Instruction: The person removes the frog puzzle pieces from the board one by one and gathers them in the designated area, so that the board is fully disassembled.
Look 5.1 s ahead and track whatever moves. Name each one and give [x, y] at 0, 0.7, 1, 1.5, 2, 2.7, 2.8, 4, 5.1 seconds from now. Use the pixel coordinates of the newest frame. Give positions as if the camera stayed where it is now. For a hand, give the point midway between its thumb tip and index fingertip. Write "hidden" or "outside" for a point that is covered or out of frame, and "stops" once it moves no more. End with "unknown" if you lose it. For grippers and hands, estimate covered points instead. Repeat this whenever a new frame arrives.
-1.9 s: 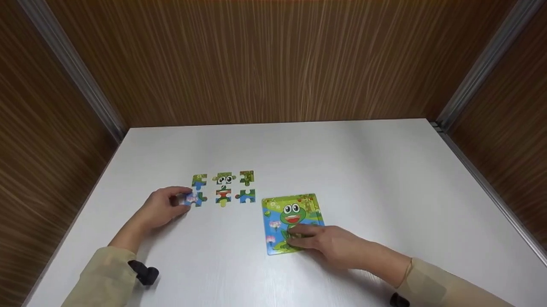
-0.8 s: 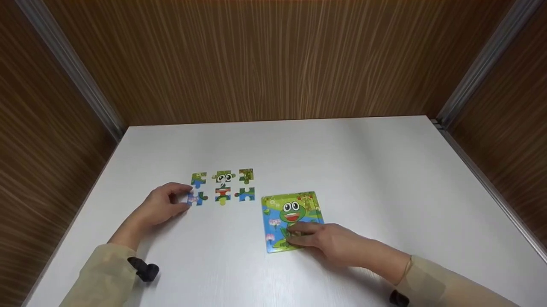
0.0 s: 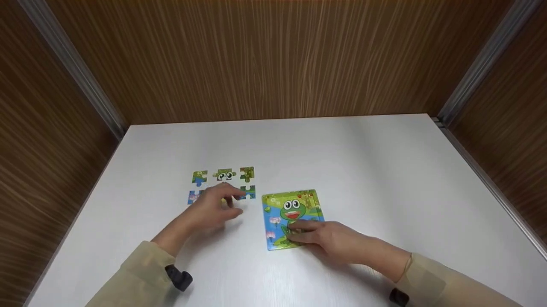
left hand: [249, 201] [292, 225] [295, 223] [313, 222] stops

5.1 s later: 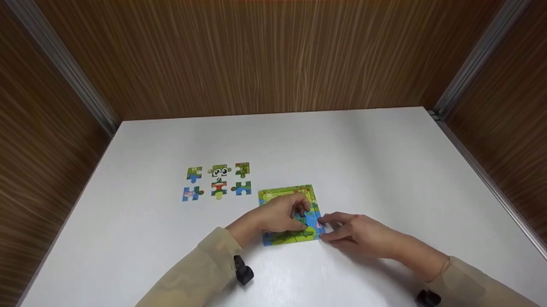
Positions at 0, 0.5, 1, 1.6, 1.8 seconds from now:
blue corner puzzle piece with lily pad edge: [311, 225] [311, 224] [308, 219] [301, 207] [293, 200]
left hand: [312, 218] [312, 215] [308, 211] [303, 200] [295, 194]

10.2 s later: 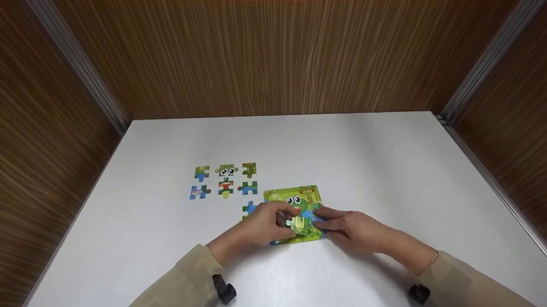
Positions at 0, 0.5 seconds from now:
green frog belly puzzle piece: [299, 225] [288, 215]
left hand: [302, 223] [289, 213]

